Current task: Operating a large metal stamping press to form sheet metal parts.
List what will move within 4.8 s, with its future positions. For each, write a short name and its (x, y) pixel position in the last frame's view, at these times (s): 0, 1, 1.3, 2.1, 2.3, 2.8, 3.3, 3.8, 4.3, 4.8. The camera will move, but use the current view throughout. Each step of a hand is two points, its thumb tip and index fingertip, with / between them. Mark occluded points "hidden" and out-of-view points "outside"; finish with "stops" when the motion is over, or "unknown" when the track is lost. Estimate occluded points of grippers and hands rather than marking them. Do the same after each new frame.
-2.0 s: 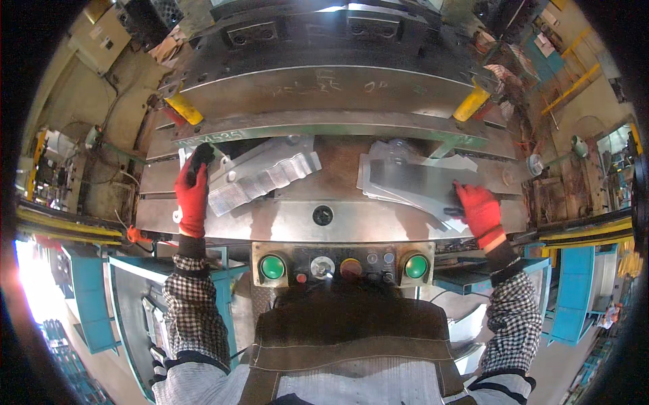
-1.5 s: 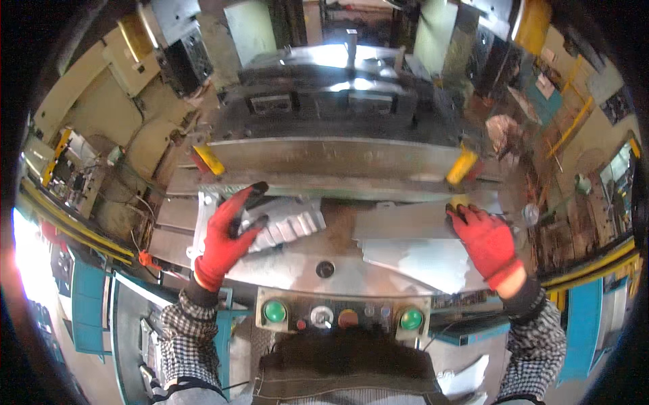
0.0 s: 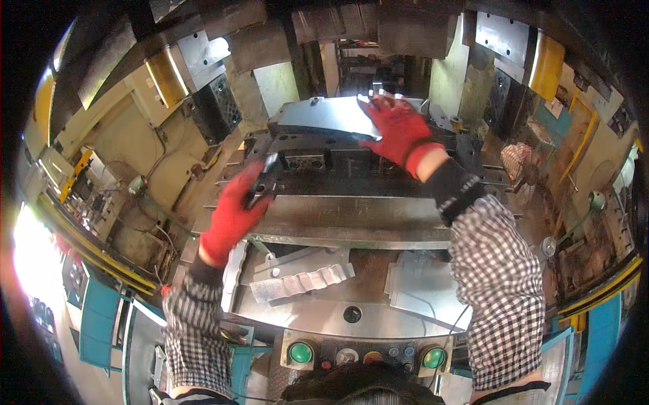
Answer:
silver sheet metal piece: (333, 115) (349, 118) (349, 118) (349, 118) (349, 118) (362, 113) (239, 200) (220, 273) (222, 265) (224, 276)
silver sheet metal piece: (429, 288) (429, 288) (429, 288) (429, 288) (429, 288) (429, 288) (432, 288) (443, 290) (488, 255) (351, 110)
left hand: (268, 199)/(262, 165) (294, 354)/(288, 350) (290, 352)/(283, 347) (283, 354)/(277, 351) (286, 324)/(287, 320) (320, 117)/(321, 97) (188, 248)/(185, 230) (212, 287)/(206, 286) (233, 275)/(230, 275) (267, 141)/(269, 105)
right hand: (361, 132)/(365, 103) (426, 360)/(440, 350) (426, 359)/(438, 348) (424, 357)/(440, 343) (425, 359)/(441, 348) (478, 341)/(473, 341) (480, 314)/(479, 311) (499, 300)/(499, 292) (542, 311)/(547, 296) (441, 129)/(426, 121)

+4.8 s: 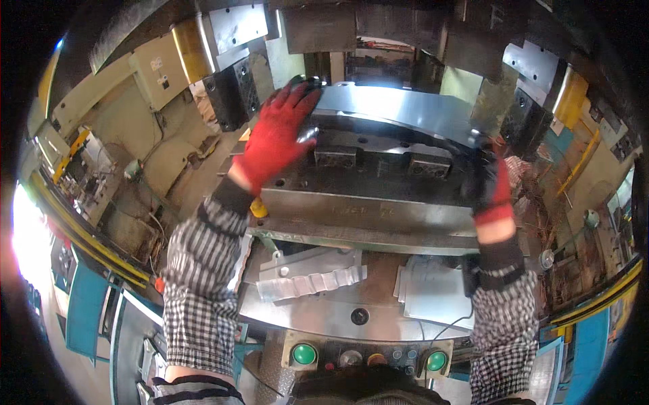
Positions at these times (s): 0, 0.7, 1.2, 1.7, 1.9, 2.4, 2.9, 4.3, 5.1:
silver sheet metal piece: (393, 109) (393, 113) (386, 121) (373, 120) (373, 120) (373, 120) (373, 120) (394, 112) (200, 247)
silver sheet metal piece: (438, 290) (438, 290) (438, 290) (438, 290) (438, 290) (438, 290) (438, 290) (438, 290) (460, 299)
left hand: (310, 129)/(319, 90) (327, 115)/(335, 103) (318, 126)/(330, 110) (253, 316)/(256, 309) (275, 350)/(278, 343) (296, 354)/(285, 346) (293, 349)/(284, 347) (366, 117)/(371, 99) (205, 274)/(199, 267)
right hand: (485, 142)/(471, 132) (464, 137)/(452, 140) (470, 160)/(454, 152) (476, 289)/(473, 278) (463, 359)/(471, 356) (433, 363)/(443, 355) (430, 362)/(441, 354) (484, 343)/(488, 343) (507, 315)/(506, 305)

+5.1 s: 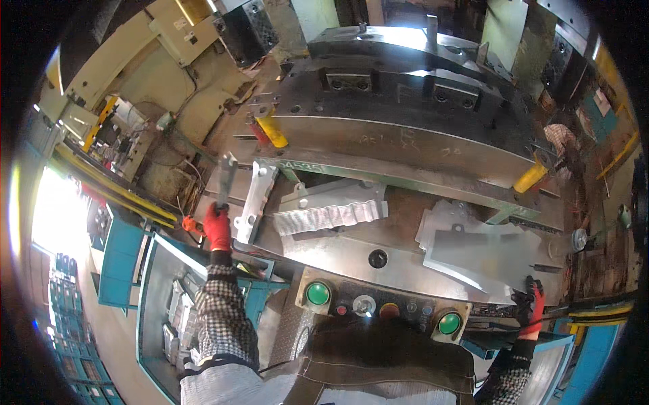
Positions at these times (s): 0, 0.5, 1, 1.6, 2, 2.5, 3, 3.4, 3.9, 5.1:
silver sheet metal piece: (225, 182) (260, 185) hidden hidden hidden hidden hidden hidden hidden (256, 200)
silver sheet metal piece: (485, 257) (561, 241) (561, 223) (554, 233) (543, 183) (436, 43) (434, 48) (398, 48) (420, 53) (400, 52)
left hand: (227, 207)/(222, 201) (267, 203)/(263, 199) (351, 21)/(340, 14) (363, 26)/(359, 23) (361, 23)/(359, 19) (358, 38)/(364, 8) (354, 45)/(366, 29) (335, 41)/(343, 28) (345, 50)/(362, 39) (311, 295)/(306, 289)
right hand: (530, 290)/(531, 278) (566, 324)/(575, 310) (570, 324)/(576, 307) (569, 330)/(570, 316) (572, 283)/(588, 271) (526, 72)/(512, 59) (487, 59)/(482, 63) (464, 54)/(457, 56) (503, 86)/(485, 84) (447, 320)/(463, 311)

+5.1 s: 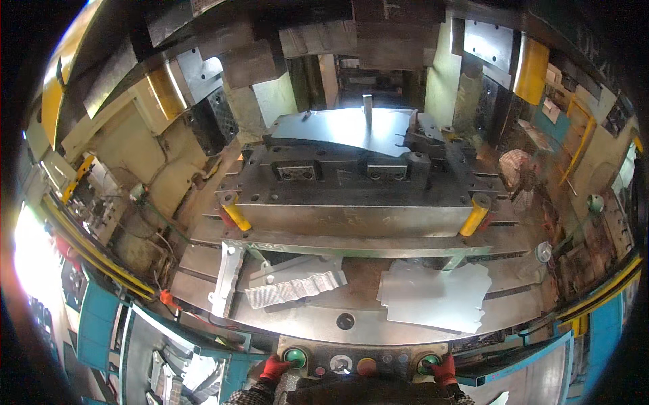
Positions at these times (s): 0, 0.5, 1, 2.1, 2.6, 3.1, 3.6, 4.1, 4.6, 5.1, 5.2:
silver sheet metal piece: (347, 130) (347, 130) hidden (309, 119) (195, 265) (231, 261) (228, 271) stops
silver sheet metal piece: (436, 295) (436, 295) (436, 295) (444, 290) (429, 303) (475, 252) (347, 120) (351, 128) (359, 125) stops
left hand: (289, 362)/(284, 357) (290, 360)/(281, 360) (290, 360)/(282, 358) (268, 156)/(267, 138) (197, 288)/(193, 282) (242, 272)/(237, 268) (250, 274)/(241, 266) (285, 143)/(298, 126) (272, 169)/(274, 140) (272, 351)/(280, 351) (277, 354)/(282, 351)
right hand: (427, 364)/(441, 351) (424, 364)/(445, 351) (425, 363)/(449, 351) (479, 326)/(483, 329) (492, 316)/(489, 313) (538, 319)/(551, 297) (422, 129)/(415, 127) (420, 142)/(408, 138) (429, 151)/(415, 143) (446, 378)/(455, 362) (440, 376)/(452, 360)

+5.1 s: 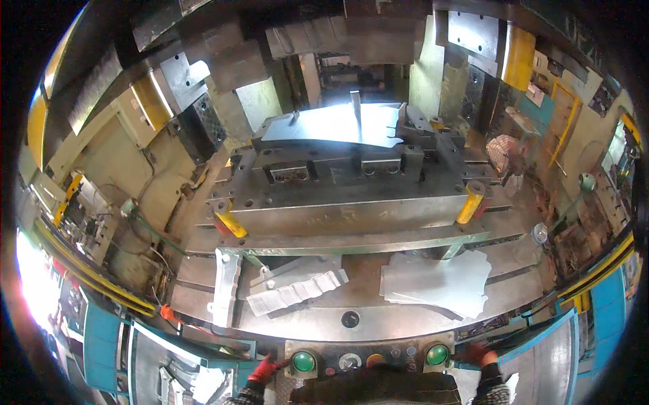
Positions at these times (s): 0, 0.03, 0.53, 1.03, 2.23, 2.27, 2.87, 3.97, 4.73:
silver sheet metal piece: (335, 125) (335, 125) (335, 125) (335, 125) (335, 125) (335, 125) (214, 183) (226, 275) (222, 289)
silver sheet metal piece: (438, 282) (438, 282) (438, 282) (438, 282) (438, 282) (438, 282) (434, 279) (443, 280) (431, 204)
left hand: (276, 358)/(284, 356) (282, 361)/(286, 357) (300, 360)/(291, 353) (297, 361)/(288, 355) (323, 133)/(327, 104) (319, 131)/(326, 109) (189, 249)/(178, 228) (234, 288)/(227, 280) (290, 260)/(286, 209)
right hand: (455, 364)/(461, 347) (449, 362)/(458, 346) (431, 356)/(450, 343) (430, 354)/(452, 342) (460, 348)/(465, 343) (463, 346)/(467, 341) (474, 304)/(473, 317) (495, 296)/(489, 308) (518, 270)/(519, 250)

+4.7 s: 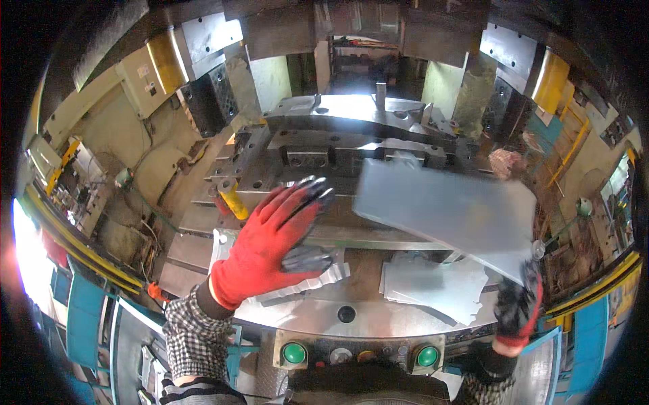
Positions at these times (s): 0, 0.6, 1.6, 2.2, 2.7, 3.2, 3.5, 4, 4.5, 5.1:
silver sheet metal piece: (448, 211) (364, 114) (353, 116) (353, 116) (353, 116) (353, 116) (353, 116) (353, 116) (281, 121) (222, 261)
silver sheet metal piece: (436, 286) (436, 286) (436, 286) (436, 286) (436, 286) (436, 286) (436, 286) (436, 286) (456, 286) (455, 299)
left hand: (310, 251)/(315, 199) (296, 118)/(311, 106) (253, 206)/(249, 181) (295, 350)/(283, 342) (291, 353)/(278, 341) (294, 350)/(280, 339) (285, 343)/(282, 337) (346, 120)/(348, 85) (244, 180)/(243, 154) (212, 270)/(202, 265)
right hand: (521, 284)/(524, 265) (421, 126)/(411, 123) (448, 240)/(436, 238) (425, 358)/(438, 344) (420, 356)/(433, 343) (420, 357)/(441, 341) (420, 357)/(442, 342) (455, 343)/(458, 337) (462, 317)/(457, 325) (518, 319)/(517, 307)

